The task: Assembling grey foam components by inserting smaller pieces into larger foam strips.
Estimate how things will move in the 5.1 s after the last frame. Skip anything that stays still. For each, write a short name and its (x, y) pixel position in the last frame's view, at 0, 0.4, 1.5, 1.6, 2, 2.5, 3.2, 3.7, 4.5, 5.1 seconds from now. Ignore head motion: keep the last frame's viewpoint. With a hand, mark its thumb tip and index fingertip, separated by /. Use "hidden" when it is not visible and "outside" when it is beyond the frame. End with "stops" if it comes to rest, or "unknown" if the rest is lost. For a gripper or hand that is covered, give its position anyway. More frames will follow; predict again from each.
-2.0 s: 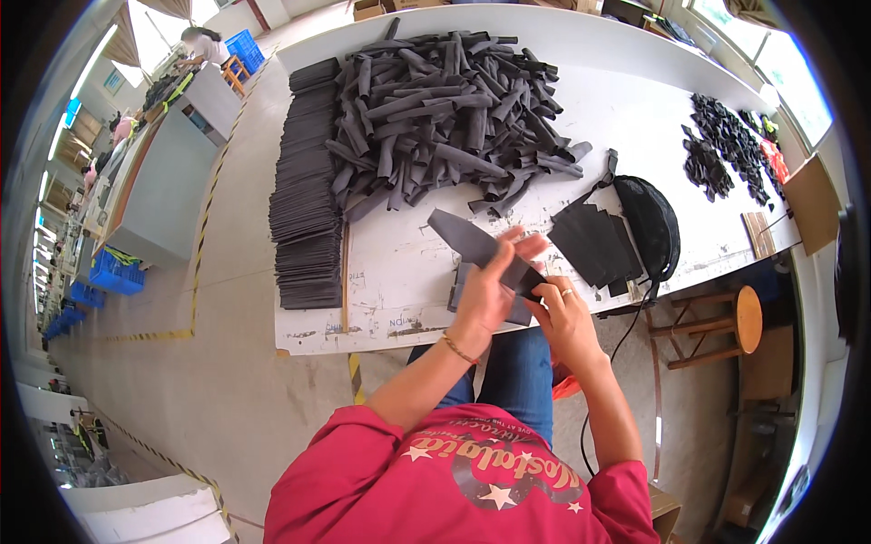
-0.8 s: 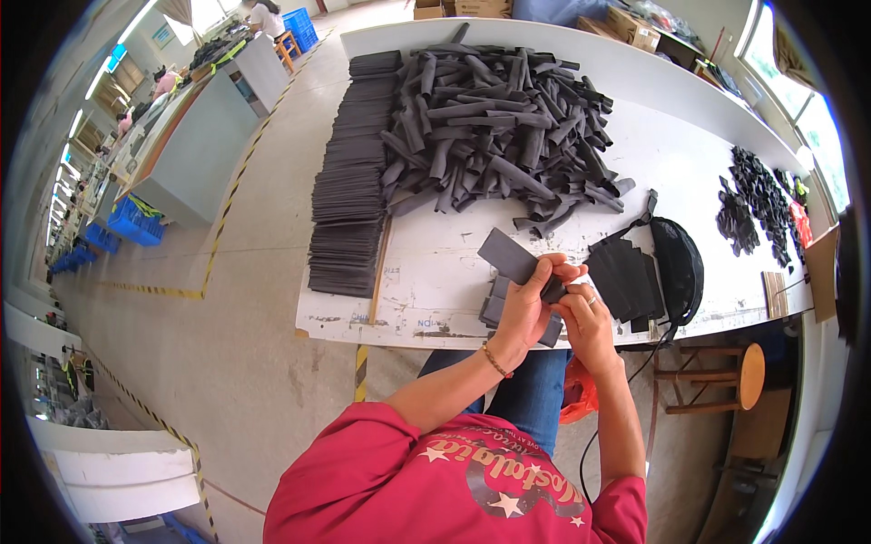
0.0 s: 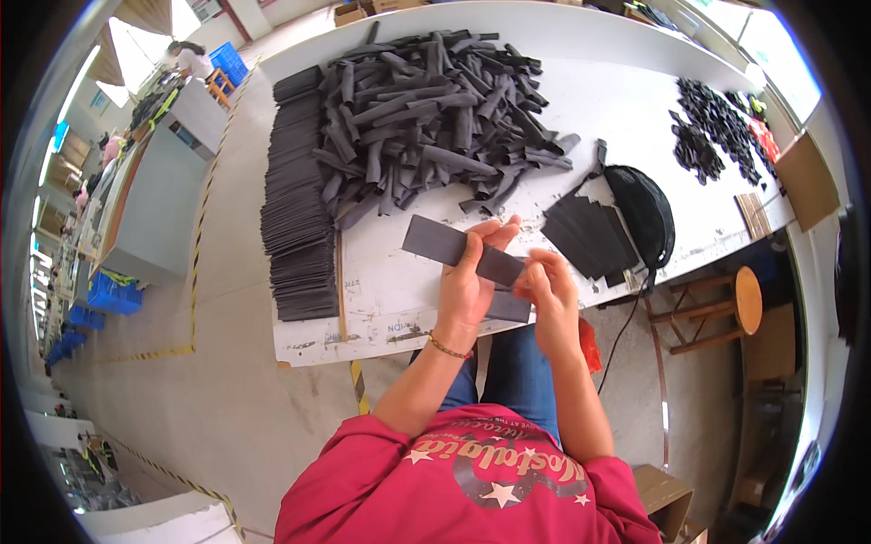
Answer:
grey fabric sleeve: (463, 252) (475, 274) (496, 301) (496, 301) (496, 301) (496, 301) (496, 301) (496, 301) hidden hidden
grey fabric sleeve: hidden hidden (452, 177) (453, 185) (456, 191) (471, 216) (494, 225) (497, 230) (464, 228) (464, 236)
black foam insert: hidden hidden (554, 280) (554, 295) (574, 283) (545, 274) (535, 263) (537, 262) (520, 269) (530, 284)
left hand: (474, 233)/(500, 223) (440, 246)/(449, 242) (458, 185)/(463, 185) (456, 196)/(461, 194) (450, 199)/(460, 206) (478, 220)/(485, 217) (496, 226)/(506, 225) (499, 228)/(510, 230) (514, 238)/(526, 232) (496, 236)/(512, 235)
right hand: (528, 266)/(526, 276) (517, 282)/(521, 282) (554, 306)/(561, 289) (555, 318)/(561, 296) (585, 291)/(583, 279) (539, 290)/(554, 264) (545, 279)/(548, 263) (551, 277)/(552, 262) (512, 277)/(526, 250) (521, 292)/(528, 281)

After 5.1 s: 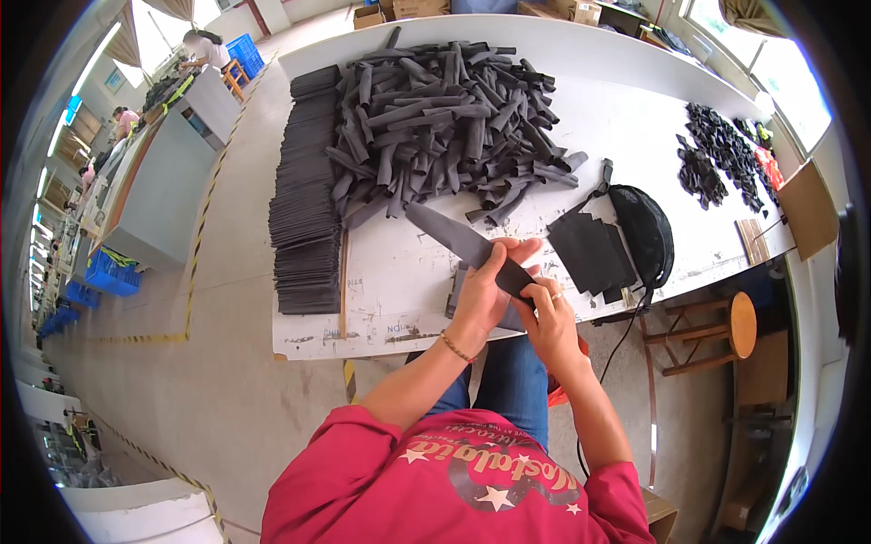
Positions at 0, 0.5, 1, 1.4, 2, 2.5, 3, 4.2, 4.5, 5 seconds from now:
grey fabric sleeve: (467, 245) (473, 268) (474, 263) (470, 262) (472, 261) (482, 275) (484, 272) (500, 283) stops
grey fabric sleeve: hidden hidden hidden hidden hidden hidden hidden (495, 194) (474, 225) (480, 241)
black foam insert: hidden hidden hidden hidden hidden hidden hidden (565, 264) (553, 297) (578, 286)
left hand: (497, 246)/(513, 246) (486, 244)/(504, 240) (484, 246)/(502, 238) (481, 248)/(499, 239) (470, 237)/(491, 225) (454, 251)/(462, 247) (449, 239)/(459, 238) (493, 201)/(484, 201) (470, 215)/(473, 216) (482, 240)/(479, 234)
right hand: (519, 302)/(527, 292) (520, 305)/(527, 294) (518, 296)/(521, 291) (515, 295)/(517, 289) (521, 282)/(525, 288) (523, 282)/(528, 286) (511, 294)/(522, 285) (561, 283)/(566, 274) (557, 324)/(564, 302) (578, 298)/(584, 282)

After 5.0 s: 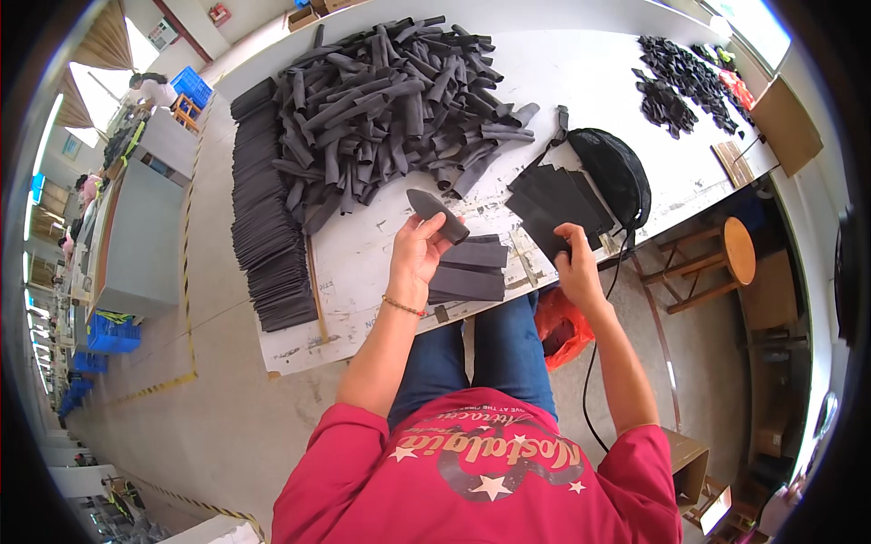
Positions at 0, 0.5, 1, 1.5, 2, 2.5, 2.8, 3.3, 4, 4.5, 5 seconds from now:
grey fabric sleeve: (438, 215) (443, 219) (453, 222) (433, 230) (431, 236) (436, 241) (437, 237) (438, 239) (426, 241) (451, 266) (470, 256)
black foam insert: (551, 241) (493, 251) (498, 241) (491, 269) (493, 268) (492, 259) hidden hidden hidden hidden hidden
left hand: (440, 214)/(437, 208) (444, 213)/(448, 209) (458, 222)/(458, 214) (465, 227)/(483, 225) (456, 227)/(477, 225) (431, 218)/(451, 209) (437, 222)/(459, 215) (438, 225)/(459, 216) (418, 223)/(444, 207) (394, 237)/(402, 230) (451, 174)/(447, 168)
right hand: (553, 253)/(556, 236) (507, 269)/(511, 246) (511, 257)/(509, 239) (484, 278)/(488, 254) (485, 275)/(490, 261) (494, 273)/(497, 266) (488, 269)/(491, 263) (484, 267)/(488, 261) (479, 249)/(482, 254) (490, 260)/(492, 263) (537, 238)/(541, 230)

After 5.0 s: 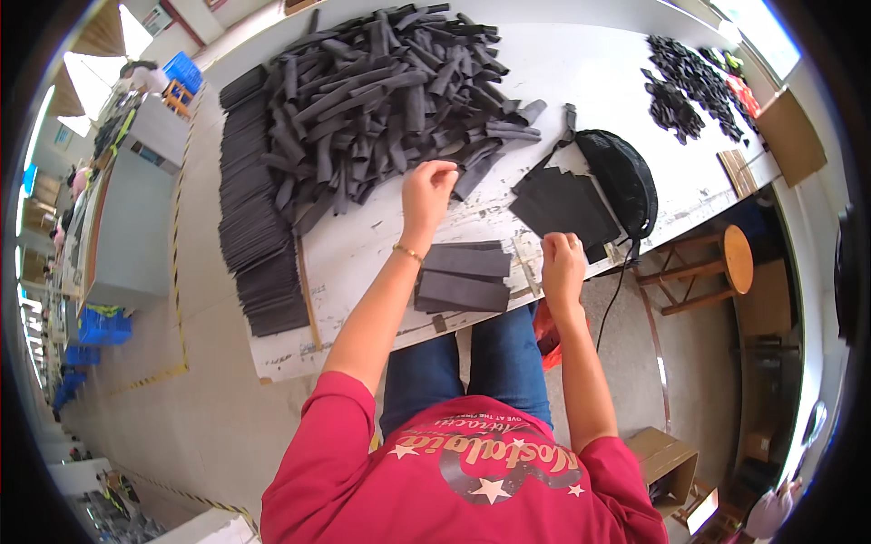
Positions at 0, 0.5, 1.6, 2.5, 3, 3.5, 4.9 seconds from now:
grey fabric sleeve: hidden (471, 175) (465, 229) (487, 243) (493, 253) (495, 260) (413, 229)
black foam insert: hidden (534, 275) (520, 247) (505, 275) (506, 284) (512, 286) (497, 262)
left hand: (452, 176)/(447, 169) (468, 184)/(463, 189) (461, 235)/(476, 221) (505, 293)/(507, 258) (505, 300)/(509, 264) (513, 314)/(516, 270) (414, 224)/(423, 216)
right hand: (539, 246)/(544, 238) (547, 305)/(548, 278) (517, 272)/(531, 263) (512, 302)/(515, 296) (516, 300)/(514, 297) (519, 272)/(516, 286) (498, 280)/(504, 249)

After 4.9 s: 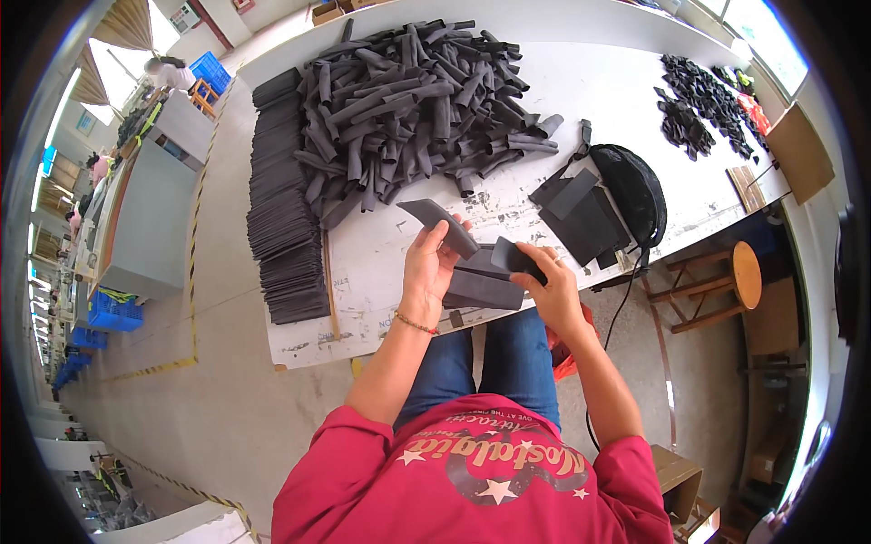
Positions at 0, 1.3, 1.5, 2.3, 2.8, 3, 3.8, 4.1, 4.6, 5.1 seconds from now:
grey fabric sleeve: (440, 226) (439, 241) (446, 240) (458, 242) (455, 241) (446, 239) (471, 263) (483, 266) stops
black foam insert: (517, 260) (496, 272) hidden hidden hidden hidden hidden hidden hidden hidden
left hand: (441, 221)/(449, 215) (472, 238)/(492, 235) (477, 240)/(499, 235) (465, 226)/(487, 220) (461, 228)/(482, 219) (447, 221)/(470, 210) (421, 239)/(429, 233) (446, 237)/(448, 234) (475, 182)/(457, 188) (463, 186)/(455, 189)
right hand: (517, 276)/(524, 248) (496, 287)/(500, 268) (497, 287)/(503, 274) (505, 274)/(505, 267) (499, 274)/(500, 266) (492, 262)/(498, 263) (511, 256)/(509, 261) (519, 260)/(519, 260) (571, 228)/(571, 216) (571, 209)/(569, 201)

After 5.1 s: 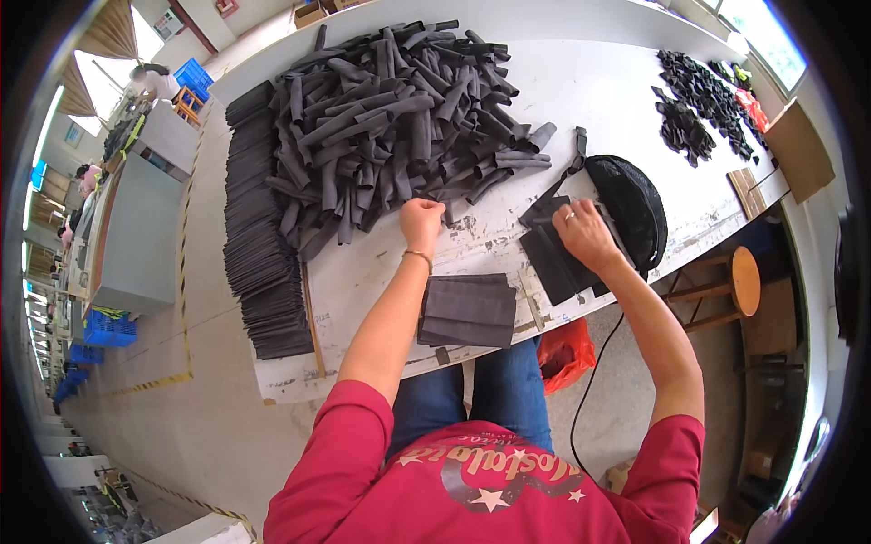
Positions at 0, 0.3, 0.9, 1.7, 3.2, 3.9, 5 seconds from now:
black foam insert: (551, 211) (527, 285) (496, 318) (492, 299) (486, 316) hidden hidden
grey fabric sleeve: (438, 204) (452, 237) (443, 245) (431, 260) (431, 287) (427, 287) (438, 309)
left hand: (446, 206)/(437, 209) (443, 244)/(448, 240) (445, 260)/(443, 248) (462, 283)/(441, 259) (431, 263)/(451, 247) (426, 269)/(445, 251) (396, 285)/(406, 276)
right hand: (563, 230)/(561, 221) (530, 296)/(538, 273) (493, 326)/(504, 298) (500, 298)/(501, 285) (492, 322)/(494, 312) (483, 314)/(484, 308) (485, 312)/(490, 310)

